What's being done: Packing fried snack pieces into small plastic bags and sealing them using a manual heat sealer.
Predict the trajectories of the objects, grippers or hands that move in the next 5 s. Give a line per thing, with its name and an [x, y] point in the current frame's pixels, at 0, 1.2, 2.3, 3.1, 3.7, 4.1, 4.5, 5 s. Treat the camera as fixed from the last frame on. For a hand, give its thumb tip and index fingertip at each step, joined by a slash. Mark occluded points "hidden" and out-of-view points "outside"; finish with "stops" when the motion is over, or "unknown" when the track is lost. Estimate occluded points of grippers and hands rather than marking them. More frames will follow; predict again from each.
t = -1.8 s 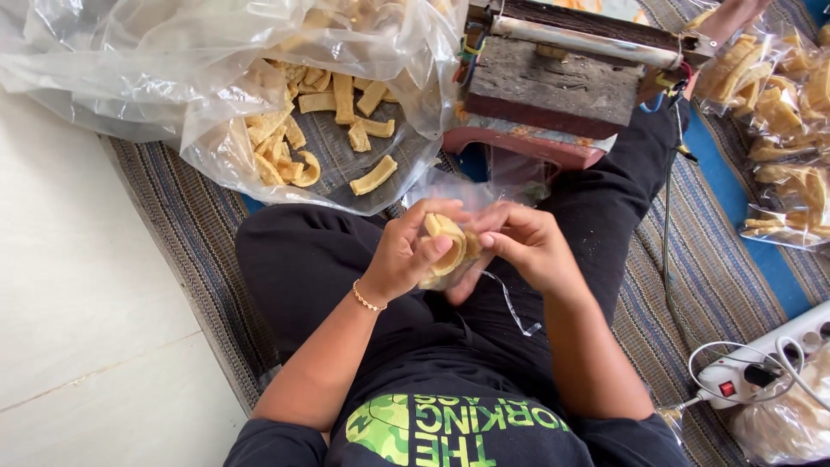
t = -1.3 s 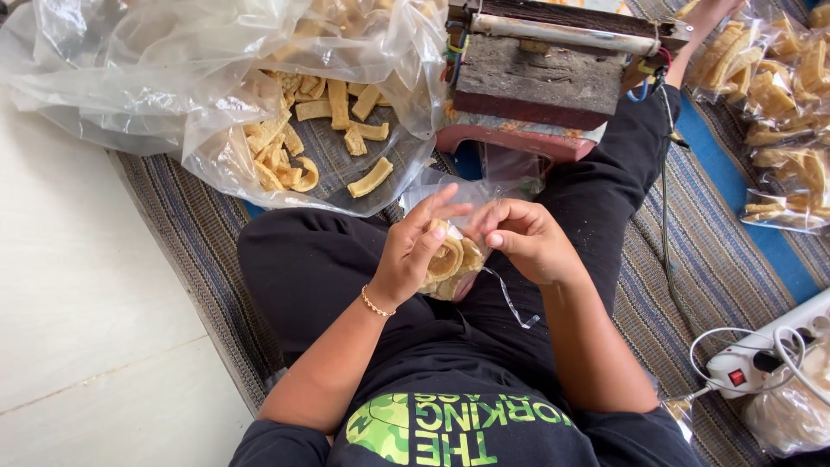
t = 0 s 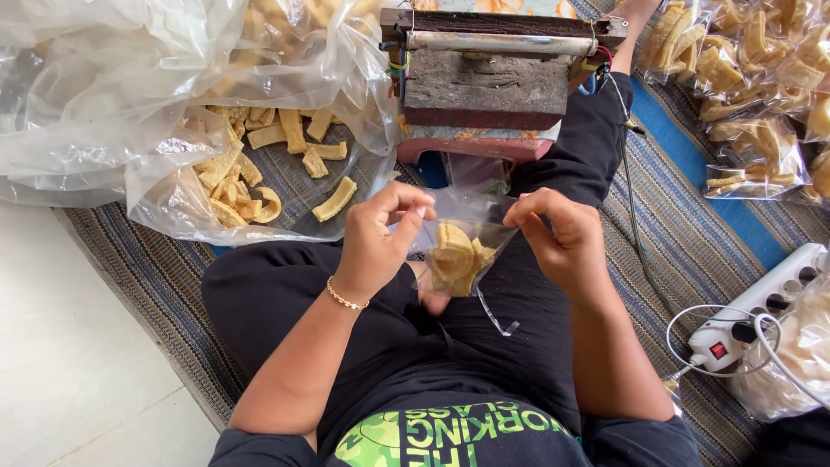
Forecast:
small clear bag of curled snacks: [459, 246] [486, 121] [448, 205] [415, 254] outside outside stops
small clear plastic bag: hidden hidden hidden hidden hidden hidden [399, 228] [306, 247]
left hand: [422, 207]/[427, 204] [456, 61]/[459, 65] [425, 177]/[432, 179] [444, 274]/[411, 218] [483, 256]/[460, 183] [431, 254]/[411, 223] [419, 252]/[419, 245] [273, 260]/[256, 233]
right hand: [515, 213]/[511, 220] [532, 65]/[528, 71] [481, 175]/[478, 162] [437, 281]/[439, 248] [768, 213]/[804, 177] [758, 180]/[807, 113] [378, 202]/[368, 182] [302, 166]/[289, 135]

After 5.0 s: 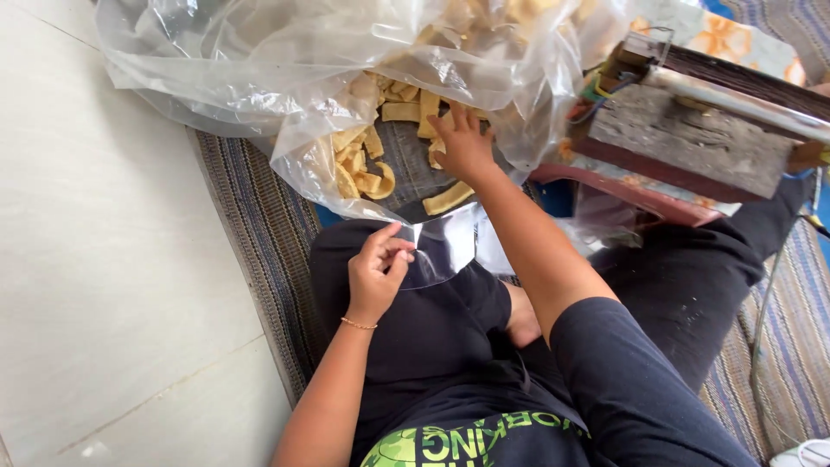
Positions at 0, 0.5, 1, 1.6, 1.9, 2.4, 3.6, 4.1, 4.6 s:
small clear plastic bag: [437, 250] [423, 241] [423, 244] [417, 244] [420, 249] [426, 244] [501, 288] [568, 293] [599, 332]
handful of fried snack strips: hidden hidden hidden hidden [406, 157] [404, 153] [571, 285] [661, 364] [667, 364]
left hand: [400, 252]/[395, 222] [395, 236]/[389, 211] [392, 238]/[389, 213] [391, 238]/[390, 212] [391, 241]/[392, 214] [391, 239]/[391, 213] [501, 256]/[504, 241] [567, 279]/[578, 250] [607, 303]/[604, 294]
right hand: [435, 155]/[433, 120] [424, 179]/[426, 166] [401, 185]/[421, 147] [442, 142]/[441, 134] [407, 194]/[410, 148] [400, 175]/[417, 160] [600, 318]/[583, 299] [708, 403]/[669, 360] [724, 423]/[680, 369]

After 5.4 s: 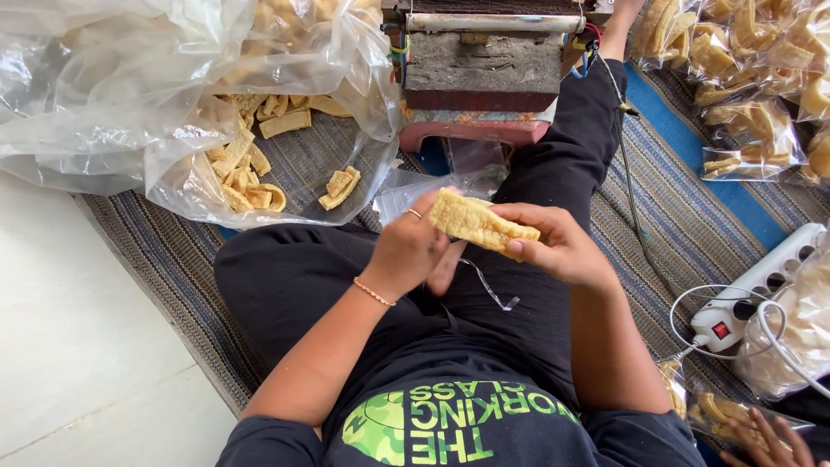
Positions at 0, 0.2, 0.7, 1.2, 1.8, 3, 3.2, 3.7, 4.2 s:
small clear plastic bag: [434, 211] [435, 210] [440, 206] [442, 212] [450, 210] [462, 234] [459, 238] [454, 234] [444, 217]
handful of fried snack strips: [480, 223] [468, 241] [469, 220] [452, 199] [454, 214] [462, 236] [457, 245] [449, 248] [440, 223]
left hand: [444, 227]/[451, 199] [455, 228]/[464, 203] [422, 211]/[439, 183] [424, 217]/[436, 183] [441, 211]/[454, 172] [454, 266]/[462, 228] [460, 261]/[465, 214] [462, 261]/[470, 205] [454, 244]/[444, 179]
right hand: [506, 245]/[483, 215] [503, 259]/[475, 215] [505, 218]/[484, 202] [508, 201]/[489, 182] [466, 230]/[459, 204] [525, 169]/[489, 173] [472, 202]/[471, 191] [485, 195]/[489, 179] [481, 178]/[477, 170]

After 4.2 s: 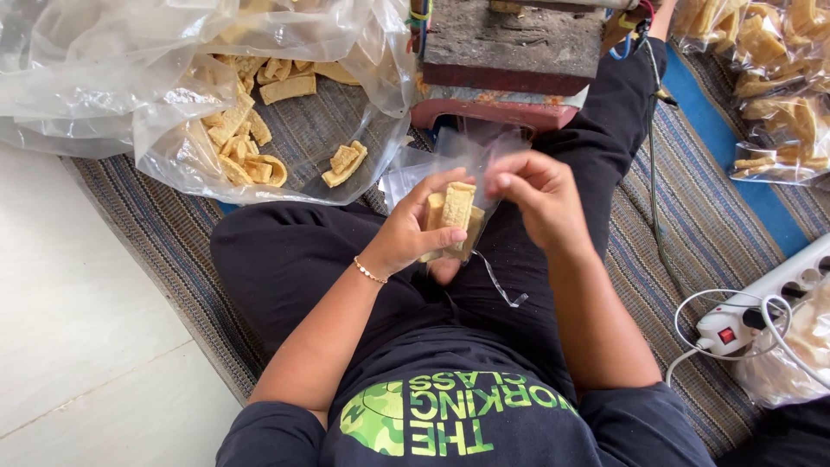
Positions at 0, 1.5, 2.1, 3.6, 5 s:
small clear plastic bag: [458, 211] [511, 128] [509, 81] [461, 213] [451, 182]
handful of fried snack strips: [453, 218] [508, 135] [507, 93] [456, 224] [458, 188]
left hand: [467, 242]/[461, 170] [481, 79]/[483, 90] [482, 9]/[485, 16] [405, 158]/[413, 162] [436, 174]/[430, 123]
right hand: [502, 172]/[498, 161] [568, 81]/[564, 81] [566, 15]/[566, 26] [552, 145]/[532, 155] [484, 215]/[487, 159]

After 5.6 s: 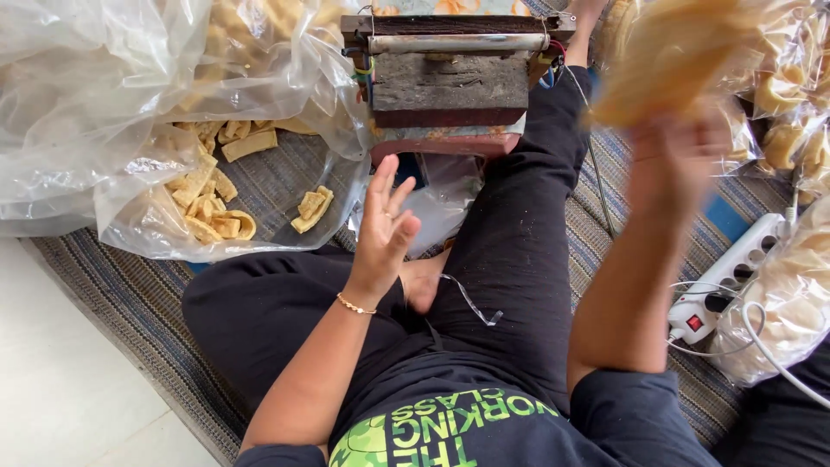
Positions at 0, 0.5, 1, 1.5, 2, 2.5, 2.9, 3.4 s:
small clear plastic bag: [668, 58] [736, 398] hidden hidden hidden hidden hidden hidden
handful of fried snack strips: [668, 62] [736, 399] hidden hidden hidden hidden hidden hidden
small clear plastic bag: hidden hidden hidden hidden hidden [400, 261] [358, 277] [365, 271]
ridged fried snack strip: [313, 211] [313, 211] [294, 220] [262, 202] stops
curved fried snack piece: [296, 126] [296, 126] [296, 126] [285, 132] [294, 147] [286, 144] [291, 150] [296, 170]
left hand: [415, 225]/[386, 160] [403, 239]/[386, 214] [409, 255]/[397, 240] [402, 250]/[384, 227] [405, 250]/[393, 227] [389, 242]/[391, 234] [331, 280]/[331, 265] [339, 271]/[341, 249]
right hand: [645, 120]/[650, 96] [622, 55]/[687, 33] [325, 214]/[298, 205] [288, 143]/[286, 122] [305, 169]/[298, 145] [312, 164]/[288, 157] [313, 157]/[297, 149] [305, 164]/[292, 156]

